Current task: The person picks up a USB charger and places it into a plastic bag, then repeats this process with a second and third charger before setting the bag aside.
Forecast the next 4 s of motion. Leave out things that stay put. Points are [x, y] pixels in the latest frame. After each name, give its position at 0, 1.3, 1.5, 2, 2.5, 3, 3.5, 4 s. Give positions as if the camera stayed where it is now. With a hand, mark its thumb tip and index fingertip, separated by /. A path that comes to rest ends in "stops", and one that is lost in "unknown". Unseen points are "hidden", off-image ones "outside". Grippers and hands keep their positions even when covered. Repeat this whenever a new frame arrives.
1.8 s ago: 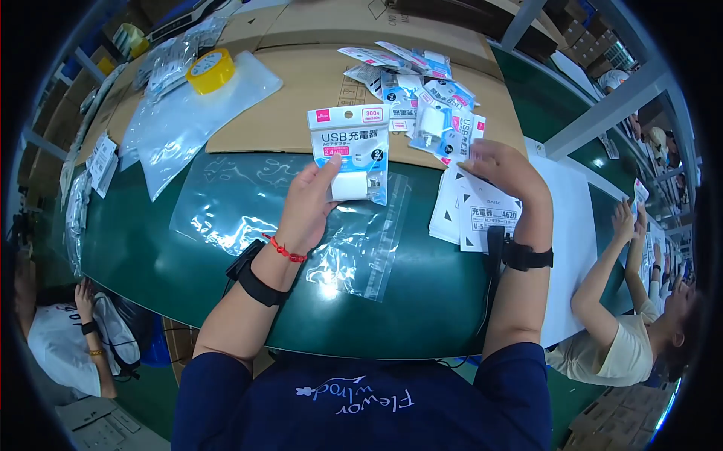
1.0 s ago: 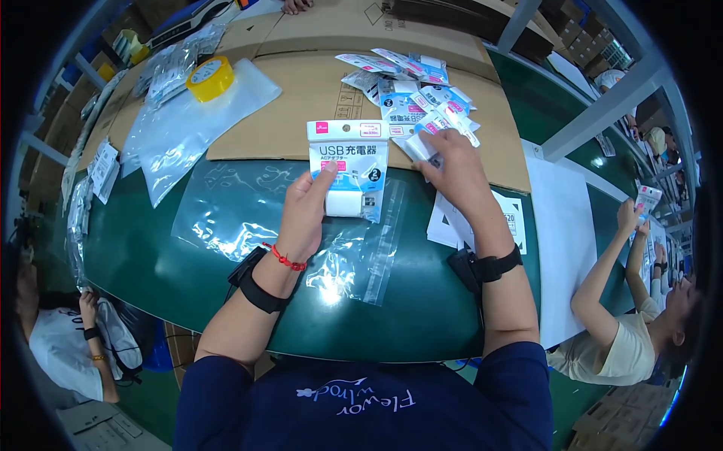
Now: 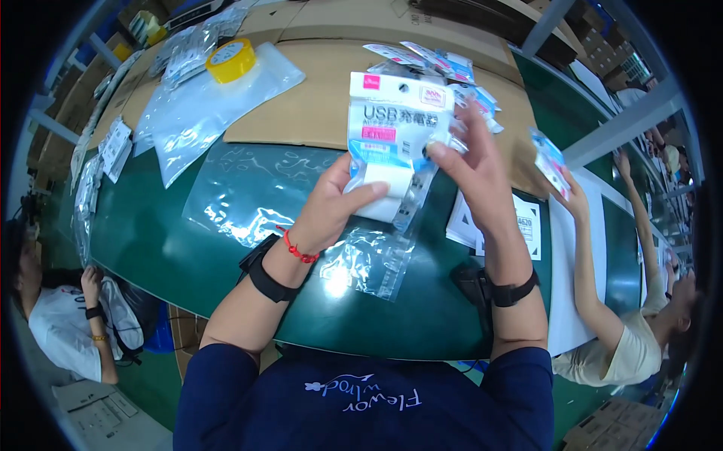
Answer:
USB charger pack: hidden [358, 175] [357, 176] [359, 174] [347, 153] [342, 116] [449, 74] [425, 198]
USB charger pack: [395, 141] [371, 234] [369, 236] [372, 237] [363, 223] hidden hidden hidden
USB charger pack: hidden [431, 128] [415, 130] [416, 146] [418, 144] [352, 188] [441, 155] [444, 258]
left hand: [381, 178]/[385, 151] [351, 162]/[351, 148] [350, 162]/[348, 147] [351, 162]/[349, 145] [329, 138]/[336, 122] [342, 141]/[349, 120] [358, 178]/[347, 155] [363, 223]/[354, 222]
right hand: [436, 145]/[436, 109] [441, 158]/[441, 123] [452, 167]/[448, 135] [425, 190]/[405, 152] [443, 199]/[425, 133] [393, 219]/[373, 158] [460, 146]/[453, 123] [456, 232]/[450, 209]

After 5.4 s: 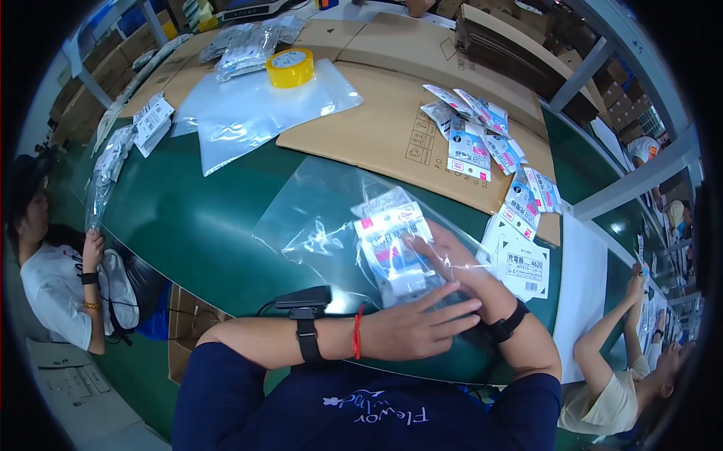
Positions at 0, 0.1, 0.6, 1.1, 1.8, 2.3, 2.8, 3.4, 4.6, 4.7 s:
USB charger pack: [382, 203] [378, 195] [361, 196] hidden hidden hidden hidden hidden hidden hidden
USB charger pack: [396, 248] [385, 249] [353, 245] [309, 223] [305, 208] stops
USB charger pack: [543, 189] [543, 189] [543, 189] [543, 189] [543, 189] [550, 183] [420, 203] [400, 203] [395, 195] [394, 198]
USB charger pack: [521, 204] [521, 204] [521, 204] [521, 204] [521, 204] [521, 204] [521, 204] [509, 188] [454, 201] [452, 201]
clear plastic bag: [367, 237] [365, 239] [358, 244] [362, 250] [373, 263] [372, 258] [351, 268] stops
left hand: [438, 344]/[438, 337] [444, 346]/[443, 339] [446, 355]/[443, 349] [447, 370]/[476, 340] [406, 284]/[413, 241] [432, 299]/[447, 267] [417, 241]/[406, 203] [392, 209]/[404, 198] [384, 196]/[410, 188] [382, 194]/[406, 185]
right hand: [404, 237]/[393, 225] [399, 235]/[389, 225] [384, 253]/[378, 241] [359, 246]/[361, 216] [511, 256]/[507, 245] [538, 212]/[542, 194] [435, 285]/[420, 249] [489, 226]/[494, 210] [467, 261]/[457, 218] [466, 260]/[455, 219]

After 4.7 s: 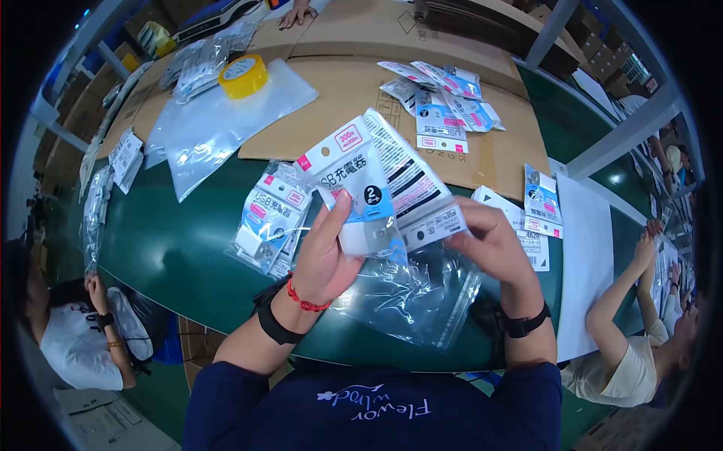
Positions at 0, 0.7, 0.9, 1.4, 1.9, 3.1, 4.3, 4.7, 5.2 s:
USB charger pack: [355, 192] [408, 232] [417, 235] [384, 232] [390, 214] [463, 302] [409, 246] [411, 242] [353, 235]
USB charger pack: [413, 186] [422, 181] [423, 181] [437, 190] hidden hidden hidden hidden hidden
clear plastic bag: [364, 276] [364, 276] [364, 276] [364, 276] [364, 276] [343, 243] [336, 247] [331, 248] [343, 245]
left hand: [339, 191]/[366, 175] [395, 233]/[390, 208] [393, 232]/[395, 215] [363, 232]/[364, 209] [355, 219]/[361, 199] [429, 283]/[428, 277] [452, 292]/[450, 283] [455, 296]/[451, 288] [448, 331]/[446, 322]
right hand: [443, 246]/[424, 203] [424, 222]/[421, 186] [431, 222]/[428, 193] [413, 225]/[410, 195] [419, 208]/[415, 183] [451, 280]/[440, 266] [431, 245]/[418, 235] [428, 243]/[420, 223] [342, 220]/[337, 214]

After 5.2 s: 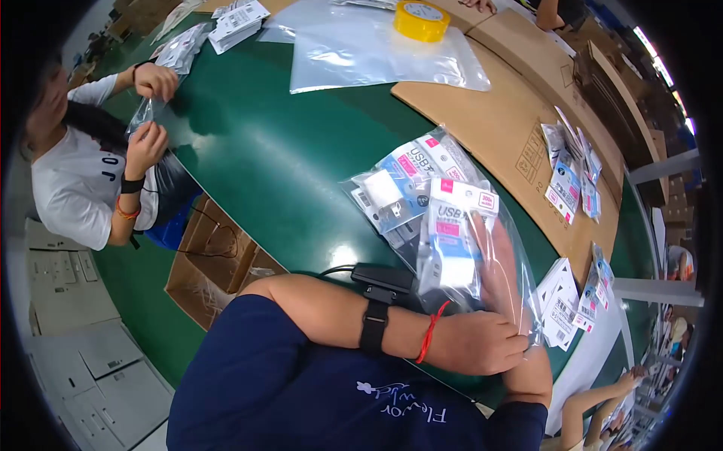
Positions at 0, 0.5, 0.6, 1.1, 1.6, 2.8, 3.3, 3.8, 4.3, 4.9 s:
USB charger pack: [456, 235] [449, 217] [444, 215] [450, 182] stops
clear plastic bag: [458, 242] [457, 246] [454, 246] [465, 242] [468, 239] [464, 248] [463, 248] [463, 248] [463, 246] [495, 268]
left hand: [496, 360]/[499, 352] [504, 364]/[509, 354] [504, 362]/[508, 351] [498, 371]/[503, 361] [490, 372]/[501, 364] [493, 359]/[493, 352] [493, 359]/[493, 352] [493, 358]/[495, 351] [487, 360]/[494, 353] [447, 215]/[477, 178]
right hand: [461, 218]/[449, 206] [470, 229]/[466, 238] [474, 223]/[467, 231] [471, 213]/[465, 210] [470, 207]/[449, 202] [470, 233]/[454, 222] [468, 237]/[454, 225] unknown

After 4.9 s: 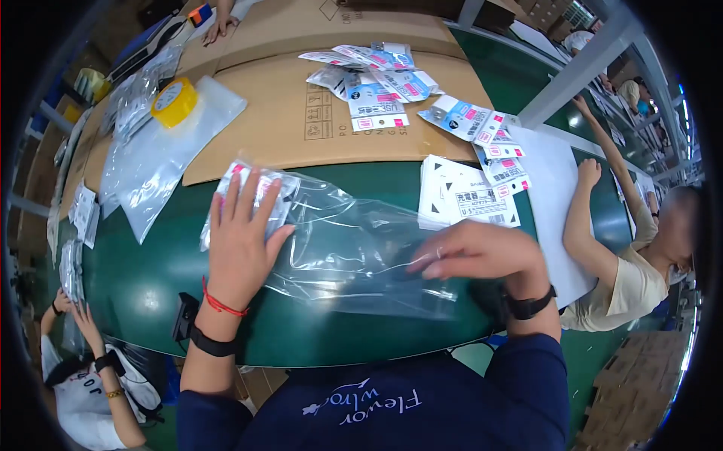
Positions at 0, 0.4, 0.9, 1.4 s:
pair of USB charger packs: [463, 118] [462, 112] [396, 195] [305, 186]
clear plastic bag: [337, 242] [333, 260] [302, 255] [302, 255]
left hand: [284, 229]/[276, 183] [328, 251]/[318, 194] [400, 249]/[356, 175] [310, 199]/[312, 176]
right hand: [432, 268]/[418, 265] [501, 129]/[489, 112] [397, 157]/[383, 141] [374, 211]/[368, 162]

